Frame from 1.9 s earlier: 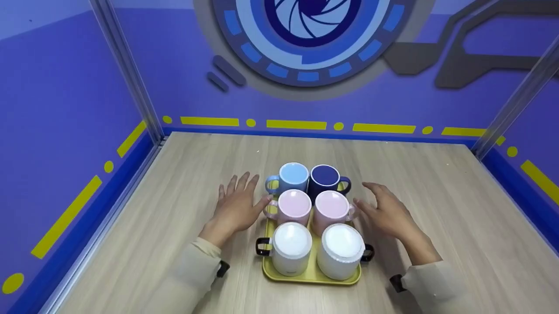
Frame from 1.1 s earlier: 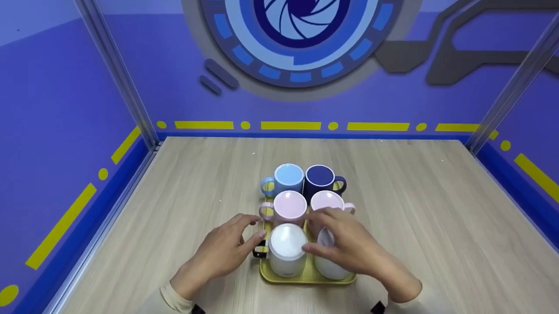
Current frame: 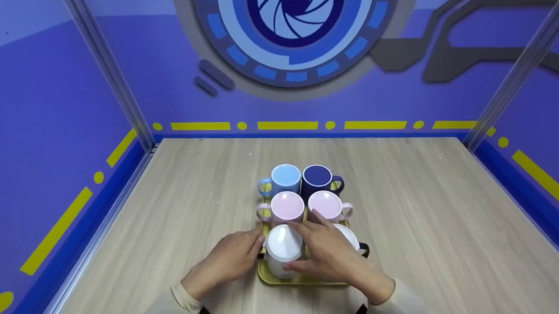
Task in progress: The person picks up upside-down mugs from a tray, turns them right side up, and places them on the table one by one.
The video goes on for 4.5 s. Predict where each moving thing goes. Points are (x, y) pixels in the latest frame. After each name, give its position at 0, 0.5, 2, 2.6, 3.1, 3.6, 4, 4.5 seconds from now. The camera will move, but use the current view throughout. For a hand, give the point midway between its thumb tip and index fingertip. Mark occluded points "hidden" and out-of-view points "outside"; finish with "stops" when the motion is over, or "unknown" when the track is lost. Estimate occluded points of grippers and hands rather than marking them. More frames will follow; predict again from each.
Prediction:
white ribbed mug with black handle: (285, 250) (285, 247) (318, 221) (324, 222) (320, 214) (323, 217) (325, 217) (327, 221)
left hand: (265, 245) (265, 243) (296, 211) (301, 208) (297, 206) (298, 205) (299, 212) (302, 225)
right hand: (289, 247) (291, 242) (327, 200) (332, 198) (330, 216) (328, 217) (333, 209) (335, 207)

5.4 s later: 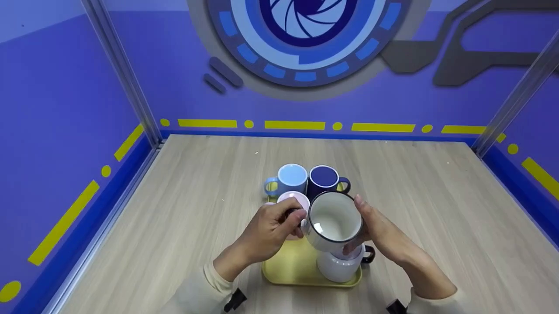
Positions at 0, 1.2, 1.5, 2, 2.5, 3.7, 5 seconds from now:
white ribbed mug with black handle: (333, 222) (323, 219) (322, 218) (320, 218) (318, 217) (259, 177) (209, 174)
left hand: (308, 221) (301, 211) (300, 212) (298, 213) (296, 212) (240, 184) (206, 186)
right hand: (348, 209) (367, 219) (364, 230) (358, 240) stops

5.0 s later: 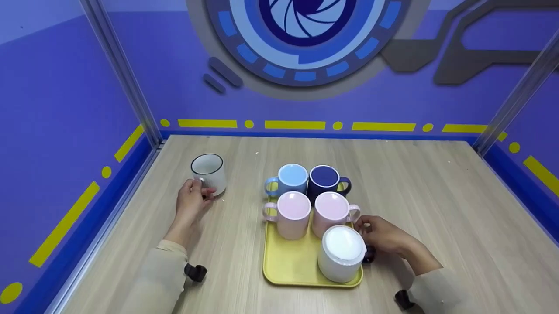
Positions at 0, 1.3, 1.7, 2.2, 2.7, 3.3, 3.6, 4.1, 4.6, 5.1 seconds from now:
left hand: (206, 187) (194, 195) (194, 194) (245, 203) (288, 222) (325, 248) (332, 253) (338, 258) (338, 258) (336, 251)
right hand: (360, 239) (360, 240) (359, 239) (359, 236) (370, 235) (368, 248) (366, 254) (367, 258) (366, 257) (365, 250)

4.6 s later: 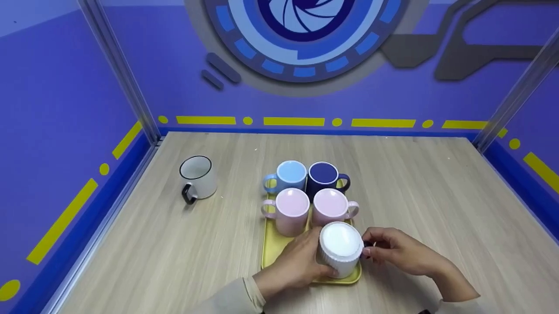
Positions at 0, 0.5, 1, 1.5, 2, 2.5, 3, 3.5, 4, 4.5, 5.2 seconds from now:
white ribbed mug with black handle: (340, 249) (338, 244) (331, 237) (318, 235) (315, 236) (317, 236) (320, 235) (322, 231) (322, 233) (323, 244) (322, 253)
left hand: (337, 255) (335, 247) (327, 238) (316, 238) (313, 237) (315, 234) (313, 234) (304, 232) (317, 230) (328, 250) (326, 256)
right hand: (365, 254) (364, 247) (359, 240) (346, 238) (341, 239) (344, 234) (346, 232) (352, 232) (352, 234) (349, 240) (348, 235)

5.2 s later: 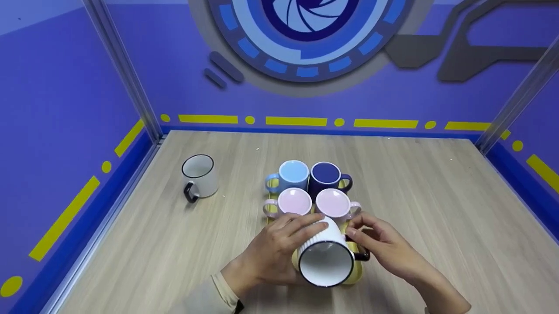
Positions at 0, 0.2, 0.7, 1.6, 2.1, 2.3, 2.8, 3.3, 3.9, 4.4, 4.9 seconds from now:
white ribbed mug with black handle: (324, 253) (321, 251) (319, 240) (320, 241) (321, 243) (323, 244) (327, 242) (327, 243) (331, 240) (355, 225) (390, 205)
left hand: (328, 256) (326, 253) (323, 245) (324, 241) (322, 243) (319, 245) (287, 240) (271, 238) stops
right hand: (350, 236) (354, 235) (354, 244) (354, 241) (353, 242) (356, 242) (360, 243) (362, 244) (366, 242) (392, 232) (429, 215)

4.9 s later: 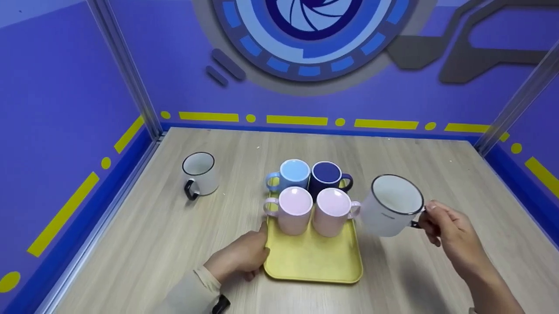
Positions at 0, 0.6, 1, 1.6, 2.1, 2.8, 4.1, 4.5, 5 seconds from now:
white ribbed mug with black handle: (390, 205) (408, 183) (407, 176) (403, 173) stops
left hand: (270, 236) (270, 236) (269, 236) (269, 236) (269, 236) (269, 236) (274, 235) (270, 225) (268, 208)
right hand: (429, 216) (436, 201) (428, 190) (415, 187) (412, 186) (412, 187) (391, 203) (368, 208) (340, 209)

